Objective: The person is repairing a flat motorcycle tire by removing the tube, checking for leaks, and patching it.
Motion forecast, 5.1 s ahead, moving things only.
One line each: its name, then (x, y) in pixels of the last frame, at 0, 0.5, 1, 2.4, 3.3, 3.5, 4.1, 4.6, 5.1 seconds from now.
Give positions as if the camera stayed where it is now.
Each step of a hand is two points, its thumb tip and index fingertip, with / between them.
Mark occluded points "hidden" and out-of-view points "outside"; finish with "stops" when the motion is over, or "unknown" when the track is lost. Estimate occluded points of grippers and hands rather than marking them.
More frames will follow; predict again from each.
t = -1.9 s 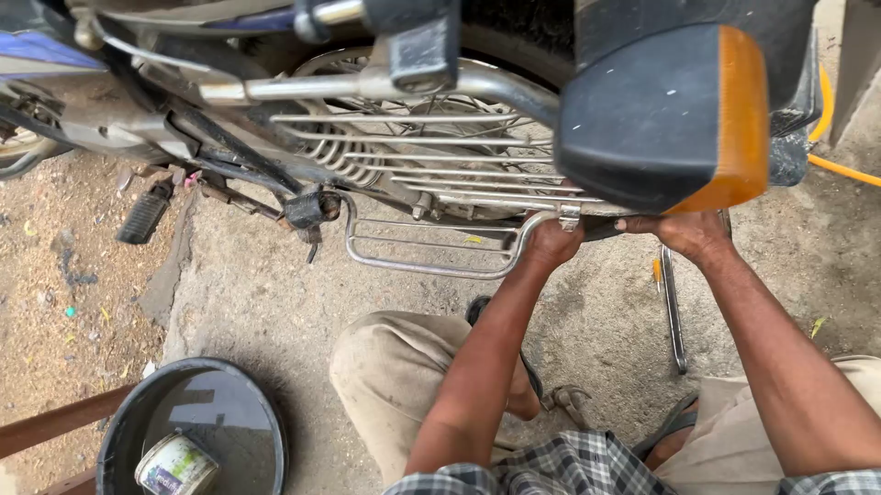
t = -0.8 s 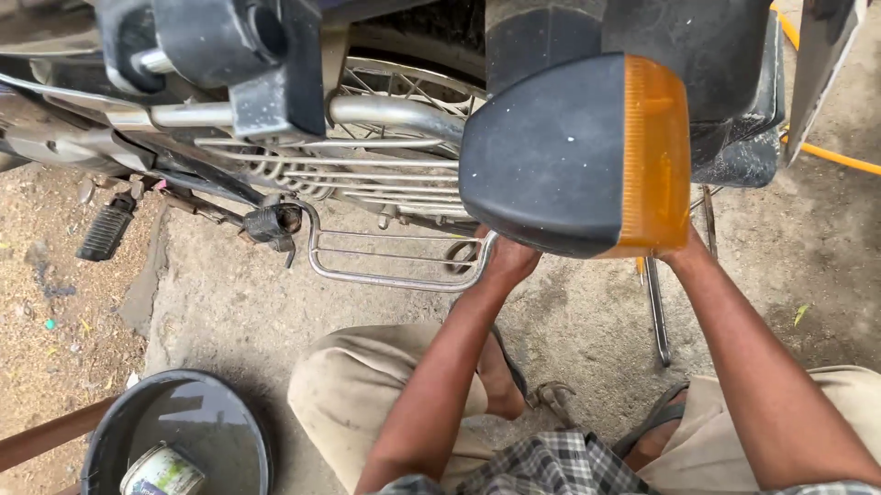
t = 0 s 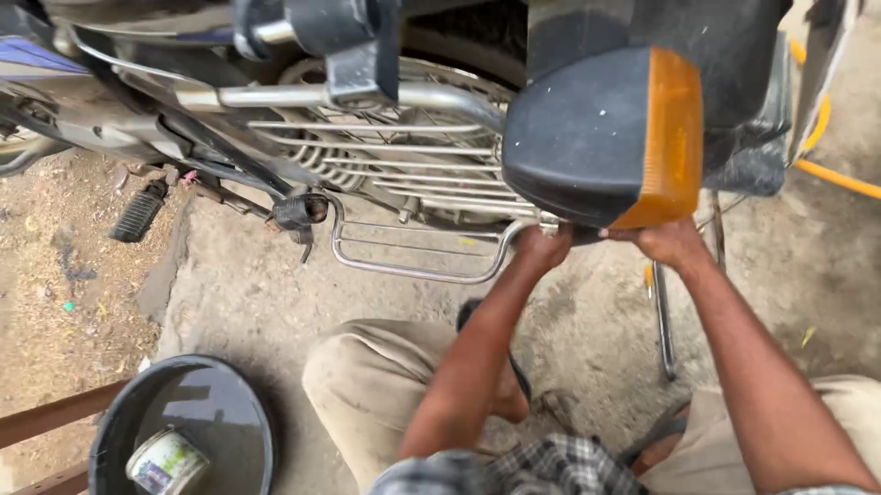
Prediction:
curved metal tire lever with loop handle: hidden hidden hidden (653, 317) (640, 341) (636, 341) (616, 326) (615, 342) (606, 343)
spoked motorcycle rear wheel with black tire: (447, 138) (444, 158) (394, 163) (493, 151) (483, 151) (458, 153) (450, 151) (421, 161) (399, 149)
left hand: (569, 225)/(559, 212) (549, 241)/(527, 247) (528, 249)/(517, 229) (609, 217)/(576, 190) (598, 235)/(560, 204) (605, 237)/(562, 217) (593, 209)/(535, 181) (536, 239)/(520, 225) (522, 220)/(506, 201)
right hand: (597, 235)/(605, 196) (591, 244)/(633, 176) (572, 254)/(603, 193) (661, 340)/(657, 329) (634, 372)/(646, 342) (627, 373)/(642, 344) (620, 370)/(621, 338) (625, 382)/(626, 346) (617, 377)/(616, 345)

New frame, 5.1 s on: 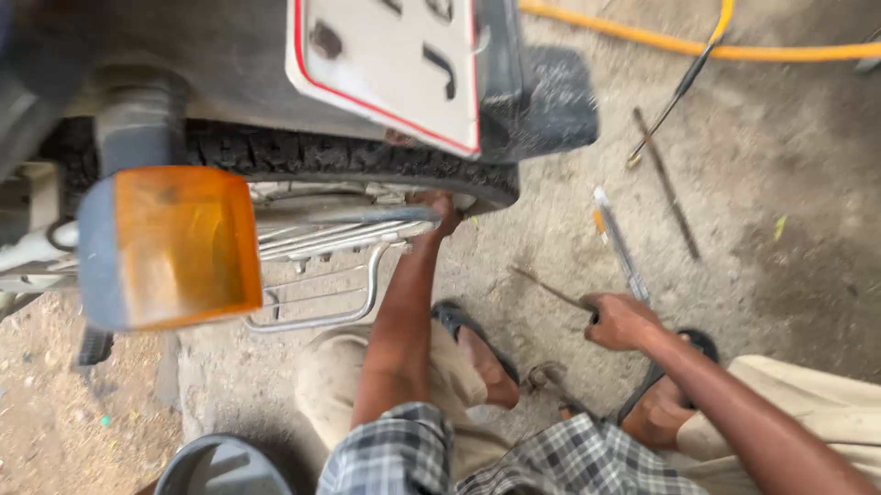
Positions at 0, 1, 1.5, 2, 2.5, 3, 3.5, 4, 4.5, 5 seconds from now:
curved metal tire lever with loop handle: (573, 301) (565, 249) (579, 220) (557, 252) (473, 283) (503, 257) (526, 282) (531, 277) (508, 301) (448, 255)
spoked motorcycle rear wheel with black tire: (317, 186) (312, 194) (303, 206) (302, 207) (359, 170) (303, 245) (295, 228) (433, 252) (381, 233) (326, 214)
left hand: (463, 204)/(442, 190) (498, 197)/(469, 174) (498, 191)/(461, 186) (493, 197)/(454, 198) (480, 214)/(468, 206) (464, 248)/(457, 236) (471, 243)/(451, 213) (462, 238)/(449, 223) (471, 253)/(461, 238) (438, 283)/(433, 279)
right hand: (591, 332)/(585, 299) (585, 295)/(594, 259) (600, 237)/(607, 225) (575, 278)/(582, 266) (460, 307)/(455, 315) (495, 281)/(505, 281) (538, 310)/(541, 292) (544, 293)/(546, 292) (514, 311)/(515, 318) (400, 309)/(400, 303)

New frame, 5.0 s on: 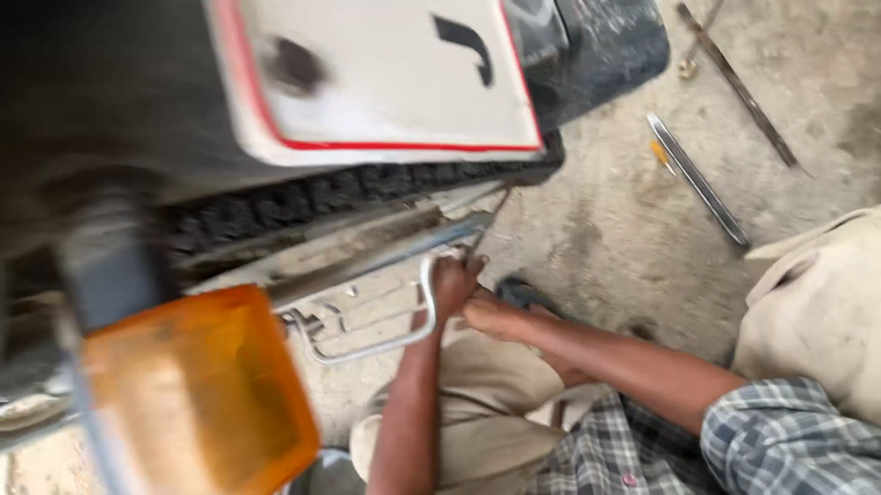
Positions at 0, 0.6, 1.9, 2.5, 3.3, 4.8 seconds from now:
curved metal tire lever with loop handle: (482, 237) hidden (557, 228) (575, 223) (514, 264) (545, 277)
spoked motorcycle rear wheel with black tire: (344, 220) (273, 284) (327, 219) (355, 262) (337, 224) (491, 232)
left hand: (477, 268)/(470, 264) (469, 268)/(463, 249) (552, 227)/(549, 225) (506, 205)/(456, 193) (502, 218)/(489, 212) (490, 221)/(496, 218)
right hand: (443, 306)/(441, 297) (558, 154)/(549, 161) (581, 260)/(576, 235) (587, 235)/(596, 241) (500, 289)/(492, 291) (537, 169)/(531, 175)

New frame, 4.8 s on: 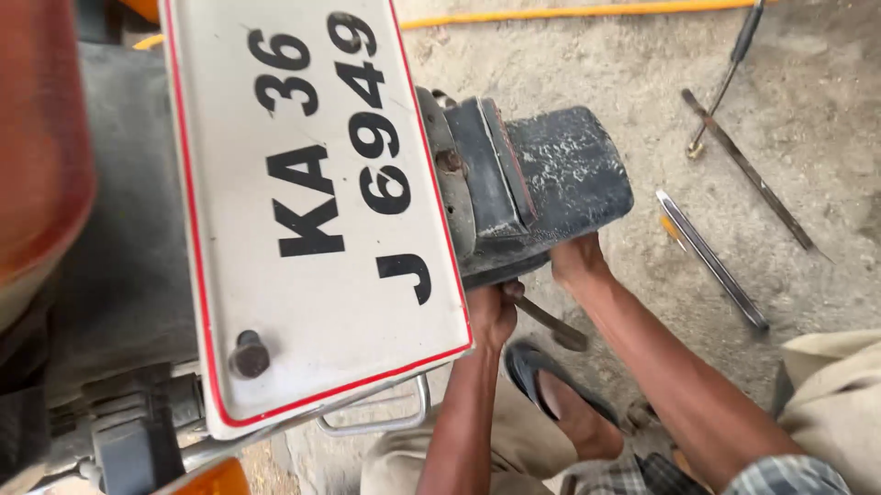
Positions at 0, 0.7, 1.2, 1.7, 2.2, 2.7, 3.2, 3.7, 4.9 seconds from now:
curved metal tire lever with loop handle: (545, 319) (552, 345) (575, 296) (600, 281) (522, 369) (534, 338) (543, 314) (693, 245) (828, 209)
spoked motorcycle rear wheel with black tire: (489, 275) (338, 255) (341, 274) (295, 357) (339, 338) (323, 366) stops
left hand: (491, 259)/(498, 256) (487, 243)/(498, 240) (527, 245)/(489, 224) (530, 251)/(502, 242) (551, 278)/(516, 250) (502, 273)/(495, 277) (560, 306)/(551, 301) (375, 433)/(340, 410) (437, 393)/(407, 373)
right hand: (540, 209)/(535, 214) (595, 323)/(586, 297) (612, 286)/(623, 276) (630, 272)/(640, 265) (525, 342)/(523, 353) (526, 342)/(528, 333) (563, 324)/(569, 313) (692, 262)/(710, 246) (630, 221)/(639, 210)

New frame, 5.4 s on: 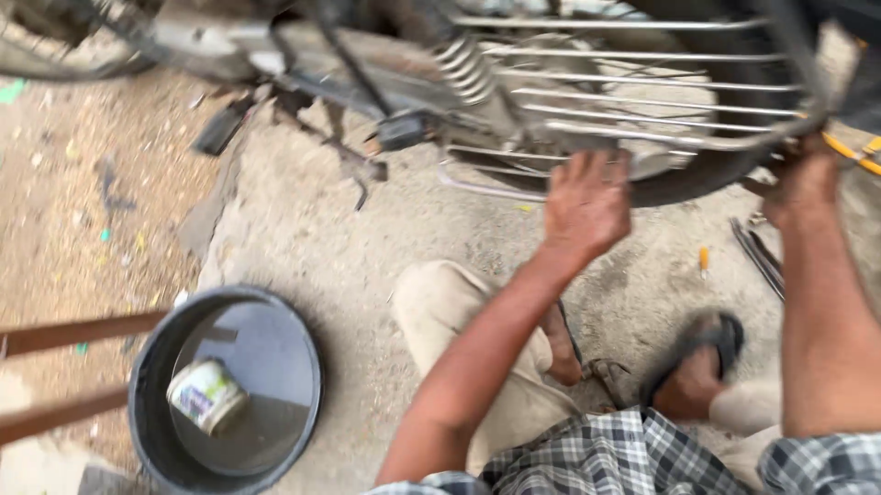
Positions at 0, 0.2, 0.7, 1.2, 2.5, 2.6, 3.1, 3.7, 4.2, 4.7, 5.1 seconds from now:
spoked motorcycle rear wheel with black tire: (619, 89) (609, 88) (622, 87) (618, 97) (625, 93) (637, 95) (615, 122) (573, 119) (594, 124) (594, 134) (565, 118)
left hand: (609, 188)/(617, 149) (623, 179)/(628, 146) (556, 183)/(575, 143) (549, 185)/(575, 145) (558, 219)/(558, 190) (558, 214)/(556, 187) (574, 214)/(577, 197) (535, 211)/(538, 201) (565, 237)/(565, 203) (562, 221)/(561, 209) (551, 247)/(546, 216)
right hand: (819, 121)/(780, 114) (853, 91)/(799, 92) (812, 100)/(759, 92) (807, 119)/(758, 101) (820, 229)/(772, 222) (718, 243)/(693, 235) (597, 226)/(598, 206) (645, 227)/(657, 216) (625, 222)/(629, 207) (648, 236)/(654, 220) (631, 240)/(632, 218)

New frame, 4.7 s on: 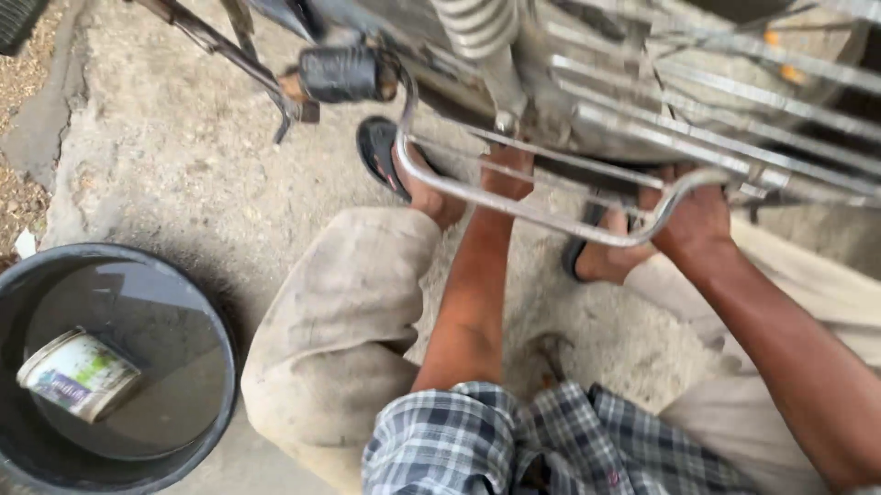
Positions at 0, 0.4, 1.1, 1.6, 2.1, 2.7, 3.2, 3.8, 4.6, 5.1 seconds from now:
spoked motorcycle rear wheel with black tire: (647, 83) (606, 64) (577, 64) (583, 58) (617, 69) (622, 55) (624, 67) (639, 61) (648, 44) (632, 44)
left hand: (529, 162)/(529, 147) (520, 197)/(517, 159) (495, 189)/(496, 154) (502, 186)/(505, 147) (519, 176)/(517, 147) (517, 176)/(518, 149) (521, 186)/(521, 156) (522, 189)/(524, 154) (518, 186)/(521, 147) (513, 189)/(513, 148)
right hand: (645, 204)/(651, 184) (621, 203)/(624, 176) (593, 201)/(595, 173) (568, 188)/(573, 176) (557, 192)/(569, 182) (563, 187)/(570, 171) (561, 189)/(570, 177) (570, 179)/(572, 175) (573, 169)/(578, 164) (575, 205)/(589, 186)

